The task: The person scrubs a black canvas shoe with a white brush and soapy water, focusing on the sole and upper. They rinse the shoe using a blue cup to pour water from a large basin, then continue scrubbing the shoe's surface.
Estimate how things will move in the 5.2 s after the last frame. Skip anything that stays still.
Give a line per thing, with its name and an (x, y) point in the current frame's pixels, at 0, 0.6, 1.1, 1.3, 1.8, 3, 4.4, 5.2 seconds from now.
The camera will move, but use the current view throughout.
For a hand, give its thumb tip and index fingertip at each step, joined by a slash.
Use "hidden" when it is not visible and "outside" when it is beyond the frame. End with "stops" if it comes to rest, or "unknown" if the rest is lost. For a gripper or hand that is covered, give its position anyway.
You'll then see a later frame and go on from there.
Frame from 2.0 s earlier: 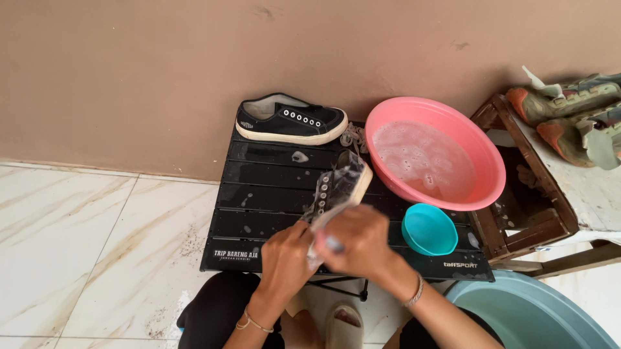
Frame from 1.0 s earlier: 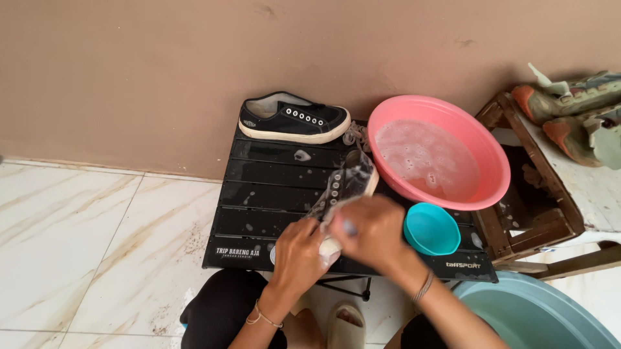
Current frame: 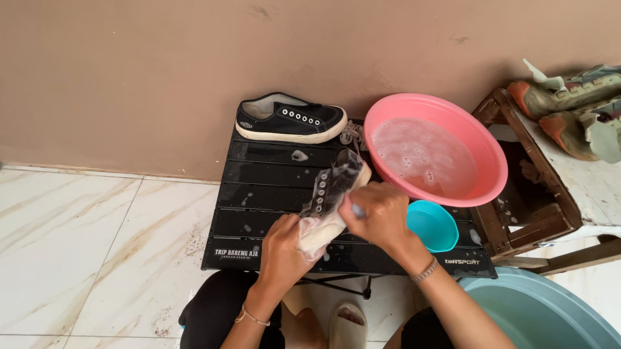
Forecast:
white scrub brush: (355, 208) (337, 242) (356, 205) (347, 219) (339, 214) (328, 234) (342, 208) (338, 218)
left hand: (321, 240)/(311, 229) (314, 246)/(311, 225) (314, 249)/(304, 227) (312, 248)/(303, 228) (315, 243)/(303, 226) (322, 244)/(310, 233) (312, 244)/(305, 221) (290, 245)/(303, 218)
right hand: (345, 192)/(362, 214) (320, 230)/(348, 250) (353, 194)/(354, 212) (337, 207)/(350, 232) (327, 228)/(339, 221) (319, 255)/(321, 233) (328, 223)/(337, 215) (328, 232)/(330, 223)

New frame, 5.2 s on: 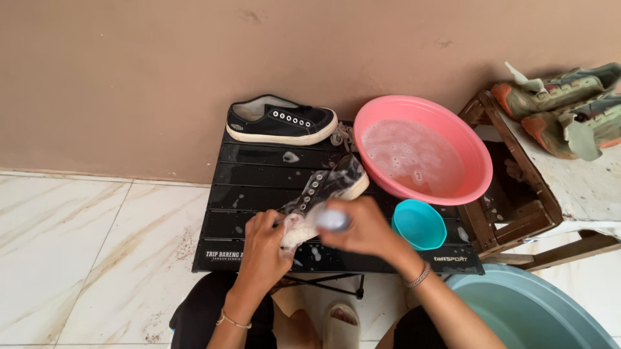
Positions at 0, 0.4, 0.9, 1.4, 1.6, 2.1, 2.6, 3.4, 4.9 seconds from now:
black canvas shoe: (314, 202) (314, 199) (309, 199) (311, 201) (310, 200) (307, 199) (300, 197) (297, 211) (292, 207)
white scrub brush: (329, 219) (331, 212) (328, 216) (345, 194) (333, 198) (323, 222) (374, 177) (331, 215) (352, 190)
left hand: (282, 247)/(295, 219) (290, 241)/(294, 214) (299, 234)/(290, 211) (303, 237)/(295, 214) (303, 234)/(296, 213) (300, 231)/(291, 209) (287, 229)/(278, 202) (292, 241)/(287, 222) (287, 234)/(279, 216)
right hand: (320, 233)/(321, 224) (320, 225)/(330, 221) (314, 232)/(323, 227) (333, 206)/(339, 197) (319, 210)/(331, 197) (308, 239)/(316, 228) (362, 182)/(370, 177) (320, 231)/(327, 226) (341, 200)/(351, 188)

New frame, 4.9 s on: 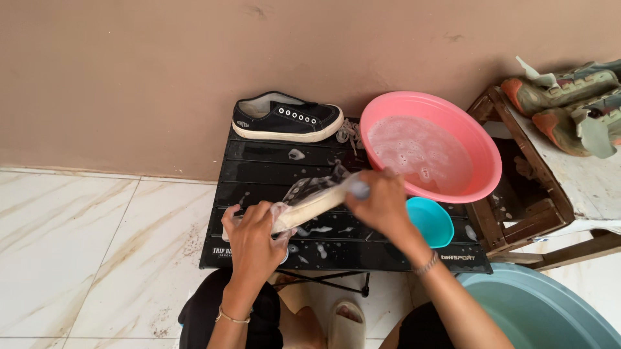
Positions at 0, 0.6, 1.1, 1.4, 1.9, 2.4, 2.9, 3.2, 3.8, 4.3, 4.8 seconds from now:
black canvas shoe: (297, 204) (295, 200) (293, 210) (294, 213) (294, 214) (296, 210) (292, 208) stops
white scrub brush: (357, 187) (370, 180) (363, 186) (333, 212) (339, 207) (367, 186) (377, 189) (378, 185) (358, 208) (375, 187) (357, 213)
left hand: (292, 230)/(284, 212) (298, 222)/(286, 198) (304, 227)/(289, 215) (304, 234)/(289, 217) (307, 235)/(290, 218) (301, 229)/(291, 216) (293, 227)/(284, 204) (316, 233)/(307, 206) (327, 222)/(316, 200) (324, 217)/(316, 200) (322, 216)/(321, 204)
right hand: (347, 197)/(356, 185) (360, 179)/(370, 177) (354, 189)/(366, 186) (323, 218)/(339, 219) (330, 213)/(342, 214) (355, 192)/(369, 188) (365, 186)/(375, 186) (371, 176)/(378, 181) (342, 216)/(356, 212) (362, 187)/(378, 191) (342, 222)/(358, 219)

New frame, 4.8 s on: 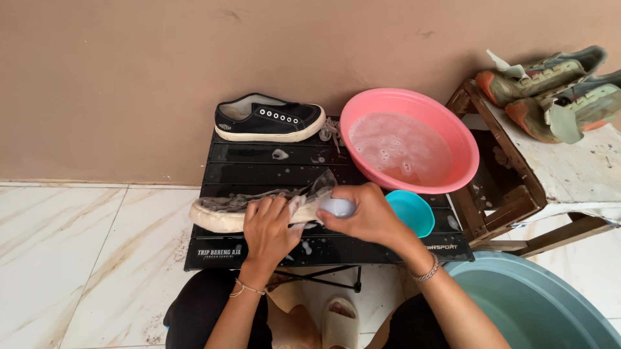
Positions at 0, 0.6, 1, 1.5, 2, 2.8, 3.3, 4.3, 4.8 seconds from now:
black canvas shoe: (269, 207) (272, 207) (271, 206) (273, 212) (270, 210) (268, 202) (272, 203) (282, 207) (282, 209)
white scrub brush: (336, 207) (346, 184) (346, 186) (333, 203) (340, 184) (332, 180) (334, 193) (104, 226) (104, 226)
blue plastic cup: (409, 213) (409, 213) (409, 213) (409, 213) (409, 213) (409, 213) (409, 213) (382, 201) (353, 195)
left hand: (302, 212)/(301, 200) (307, 214)/(303, 201) (306, 215)/(302, 202) (309, 229)/(309, 219) (303, 221)/(301, 207) (300, 204)/(295, 197) (314, 198)/(312, 194) (297, 223)/(295, 204) (301, 225)/(293, 200)
right hand: (322, 217)/(337, 213) (335, 187)/(347, 189) (333, 190)/(345, 190) (327, 212)/(340, 208) (340, 184)/(353, 186) (350, 176)/(364, 180) (348, 192)/(355, 189) (370, 226)/(368, 215) (355, 226)/(342, 219)

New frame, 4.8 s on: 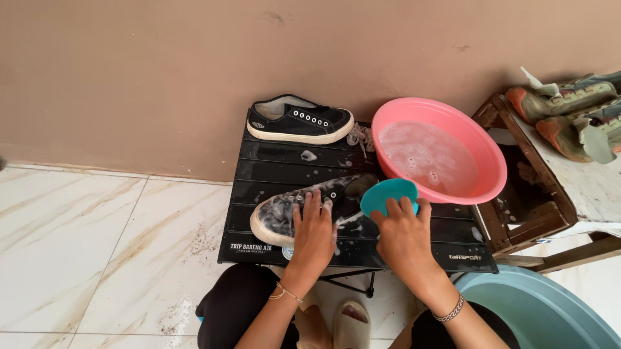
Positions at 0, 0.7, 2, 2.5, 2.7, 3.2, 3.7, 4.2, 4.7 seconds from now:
black canvas shoe: (313, 208) (311, 206) (244, 230) (108, 285) (108, 285) (132, 257) (248, 207) (318, 209) (319, 203)
blue plastic cup: (389, 199) (346, 192) (410, 206) (368, 250) (351, 261) (371, 234) (400, 193) (431, 182) (420, 170)
left hand: (333, 225)/(327, 201) (341, 214)/(325, 206) (237, 232)/(227, 220) unknown
right hand: (388, 230)/(376, 221) (351, 215)/(374, 168) (417, 229)/(439, 194) (368, 270)/(369, 238) (351, 277)/(355, 249) (387, 240)/(381, 230) (423, 203)/(416, 190) (451, 192)/(450, 182) (441, 178)/(444, 170)

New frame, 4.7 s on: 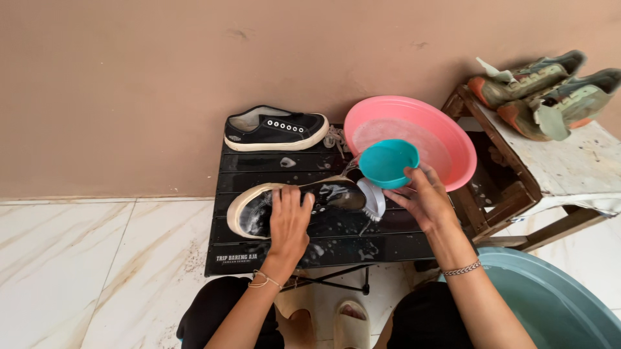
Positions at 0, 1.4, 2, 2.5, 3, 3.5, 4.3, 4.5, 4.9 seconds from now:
black canvas shoe: (295, 206) (293, 204) (301, 194) (303, 202) (304, 209) (314, 201) (319, 199) (321, 198) (326, 194)
white scrub brush: (373, 199) (373, 199) (373, 199) (373, 199) (369, 197) (362, 199) (336, 213) (336, 212) (329, 223)
blue plastic cup: (388, 164) (349, 169) (424, 222) (414, 221) (420, 219) stops
left hand: (294, 221)/(307, 199) (288, 233)/(274, 175) (308, 205)/(275, 193) (289, 179)/(288, 189) (302, 198)/(286, 213) (319, 245)/(296, 206) (307, 240)/(311, 205) (308, 239)/(314, 205) (299, 239)/(311, 205)
right hand: (406, 169)/(410, 161) (373, 170)/(371, 168) (453, 221)/(445, 218) (419, 212)/(425, 200) (371, 202)/(380, 192) (365, 198)/(368, 181) (324, 220)/(342, 214) (320, 222)/(339, 218) (317, 235)/(332, 232)

